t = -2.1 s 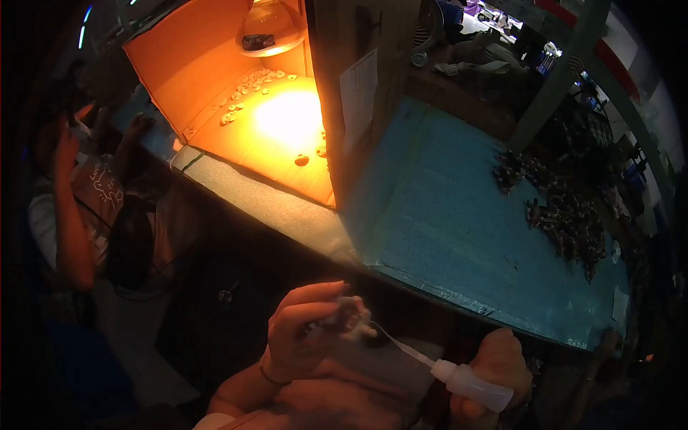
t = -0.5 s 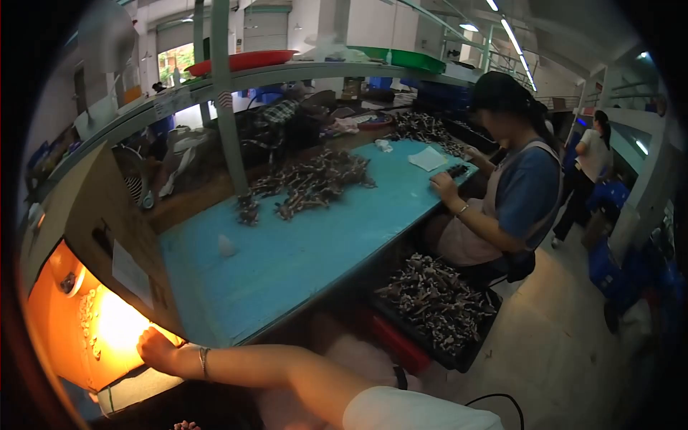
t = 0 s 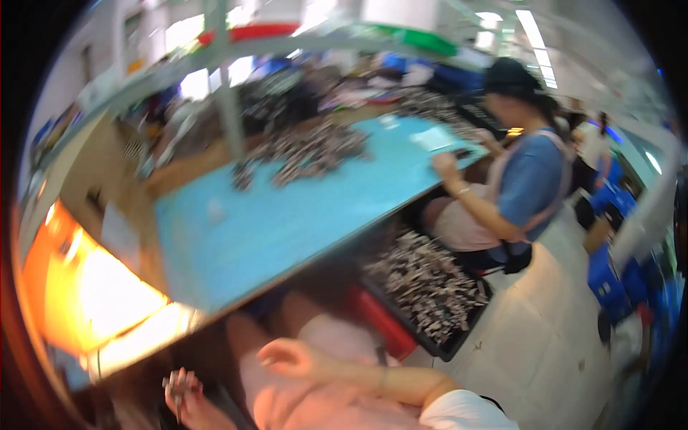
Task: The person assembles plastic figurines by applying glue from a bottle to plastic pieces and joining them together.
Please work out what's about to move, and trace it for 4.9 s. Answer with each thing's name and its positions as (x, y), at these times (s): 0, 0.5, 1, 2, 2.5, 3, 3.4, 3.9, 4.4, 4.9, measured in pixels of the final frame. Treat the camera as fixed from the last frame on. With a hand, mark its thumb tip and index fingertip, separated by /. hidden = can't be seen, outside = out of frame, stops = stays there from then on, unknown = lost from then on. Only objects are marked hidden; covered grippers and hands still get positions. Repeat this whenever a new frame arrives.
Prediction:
black and beige plastic figurine: (178, 386) (206, 387) (265, 344) (258, 288) (238, 284) (239, 287) (265, 286) (268, 286) (277, 279) (273, 290)
small beige plastic piece: hidden (300, 368) (278, 305) (256, 278) (240, 264) (238, 269) hidden hidden hidden hidden
left hand: (185, 386)/(170, 373) (215, 395)/(196, 380) (266, 356)/(261, 339) (261, 297)/(257, 285) (258, 289)/(234, 278) (258, 290)/(238, 283) (287, 303)/(243, 267) (290, 304)/(246, 267) (292, 301)/(244, 274) (269, 305)/(238, 289)
right hand: (271, 364)/(260, 355) (306, 373)/(299, 366) (286, 310)/(274, 298) (272, 278)/(255, 270) (257, 271)/(248, 260) (265, 291)/(243, 264) (280, 305)/(265, 265) (282, 309)/(259, 264) (291, 294)/(273, 267) (277, 309)/(265, 270)

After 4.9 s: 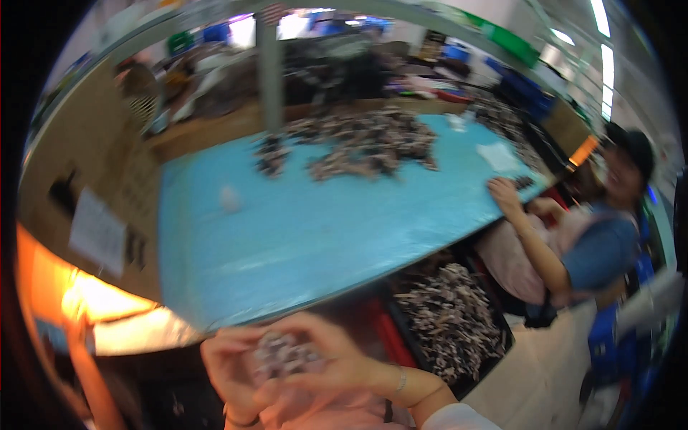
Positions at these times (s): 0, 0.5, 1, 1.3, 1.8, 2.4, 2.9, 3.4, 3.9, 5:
translucent glue bottle with nozzle: (229, 199) (229, 199) (229, 199) (229, 199) (229, 199) (229, 199) (229, 199) (229, 199) (229, 199) (309, 283)
black and beige plastic figurine: (284, 356) (281, 351) (284, 366) (322, 361) (504, 327) hidden hidden hidden hidden hidden
black and beige plastic figurine: hidden hidden hidden hidden hidden hidden (308, 173) (315, 168) (267, 254) (211, 321)
left hand: (278, 383)/(238, 343) (277, 377)/(247, 341) (281, 392)/(260, 361) (319, 377)/(304, 357) (326, 375)/(328, 354) (305, 378)/(304, 360) (304, 373)/(303, 356) (294, 379)/(289, 361) (269, 299)/(264, 271) (226, 330)/(195, 325)
right hand: (286, 379)/(276, 324) (294, 375)/(283, 333) (294, 394)/(283, 345) (325, 381)/(327, 346) (498, 323)/(511, 325) (497, 323)/(502, 314) (452, 273)/(459, 268) (314, 178)/(311, 176) (281, 238)/(277, 228) (312, 306)/(324, 264)

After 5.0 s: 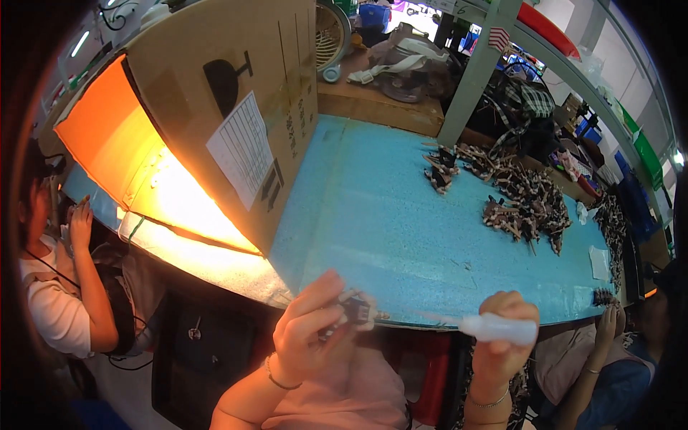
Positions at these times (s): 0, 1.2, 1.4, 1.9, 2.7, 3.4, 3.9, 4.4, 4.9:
translucent glue bottle with nozzle: (499, 329) (466, 385) (465, 388) (475, 386) (481, 371) (489, 373) (476, 290) (464, 245) (454, 210)
black and beige plastic figurine: (353, 312) (354, 320) (350, 317) (348, 317) (346, 320) (351, 324) (352, 324) (322, 322) (275, 340)
left hand: (349, 320)/(331, 308) (354, 328)/(334, 320) (349, 325)/(331, 316) (348, 326)/(327, 310) (348, 334)/(328, 312) (350, 336)/(329, 314) (352, 338)/(333, 315) (330, 337)/(311, 317) (290, 351)/(275, 327)
right hand: (489, 348)/(497, 312) (432, 417)/(463, 371) (434, 419)/(466, 373) (443, 421)/(477, 371) (465, 407)/(487, 354) (474, 408)/(493, 354) unknown

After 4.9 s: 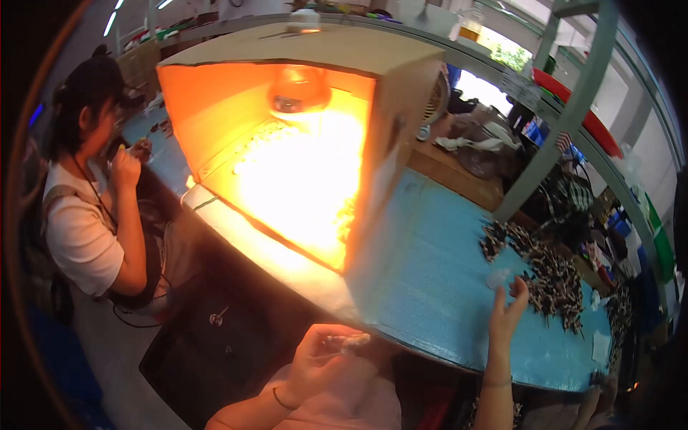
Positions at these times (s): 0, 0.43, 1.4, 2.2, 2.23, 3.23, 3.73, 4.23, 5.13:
black and beige plastic figurine: (346, 343) (246, 320) (317, 329) (469, 358) (472, 357) (504, 377) (504, 399) (513, 396) (479, 383)
small beige plastic piece: hidden hidden (326, 314) (490, 359) (492, 359) hidden hidden hidden hidden
left hand: (352, 356)/(345, 333) (247, 326)/(244, 307) (303, 340)/(315, 321) (461, 371)/(463, 349) (462, 370)/(465, 348) (494, 399)/(508, 361) (500, 418)/(524, 383) (498, 419)/(534, 375) (465, 395)/(480, 366)
right hand: (494, 289)/(510, 280) (309, 251)/(315, 242) (337, 317)/(333, 300) (487, 373)/(497, 365) (489, 373)/(500, 364) (488, 387)/(522, 369) (490, 410)/(520, 382) (503, 409)/(517, 384) (476, 396)/(489, 368)

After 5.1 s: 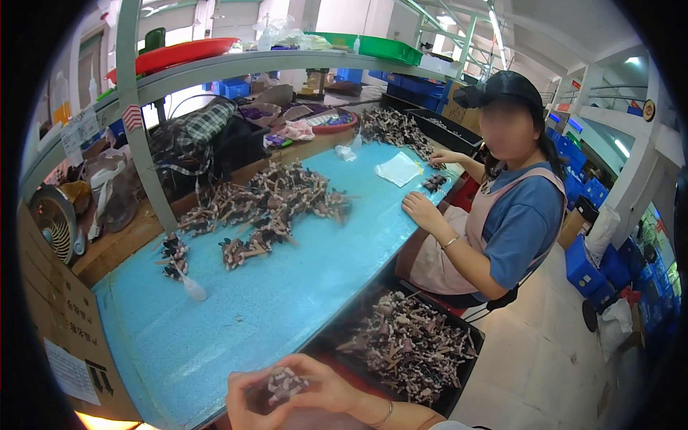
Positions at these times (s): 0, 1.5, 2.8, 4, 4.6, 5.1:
black and beige plastic figurine: (284, 385) (195, 383) hidden (246, 406) (351, 384) (452, 329)
left hand: (291, 402)/(263, 375) (206, 397)/(178, 388) (254, 428)/(219, 413) outside/(232, 420) (266, 429)/(247, 408) outside/(235, 410)
right hand: (292, 400)/(275, 365) (258, 409)/(253, 399) (267, 429)/(243, 388) outside/(242, 401) (349, 396)/(352, 370) (443, 331)/(458, 319)

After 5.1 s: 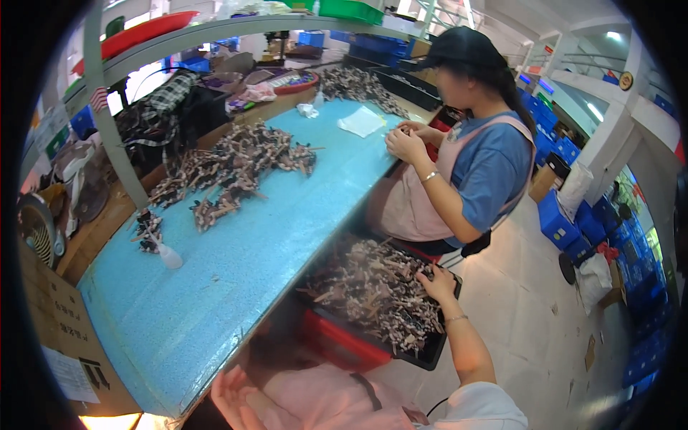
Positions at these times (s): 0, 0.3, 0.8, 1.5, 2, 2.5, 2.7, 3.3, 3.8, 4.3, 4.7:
translucent glue bottle with nozzle: (169, 256) (169, 256) (169, 256) (169, 256) (169, 256) (167, 255) (171, 284) (184, 307) (196, 312) (232, 303) (232, 304)
black and beige plastic figurine: hidden hidden (234, 192) (198, 346) (179, 371) (181, 373) (183, 372) (178, 373) (178, 377) (183, 374) (183, 375)
right hand: (418, 276)/(432, 265) (401, 263)/(411, 244) (235, 211)/(232, 203) (206, 363)/(214, 352) (175, 269)/(181, 228) (171, 266)/(173, 246) (177, 292)/(179, 272) (190, 321)/(191, 301) (201, 325)/(201, 301) (240, 316)/(237, 298) (240, 315)/(237, 299)

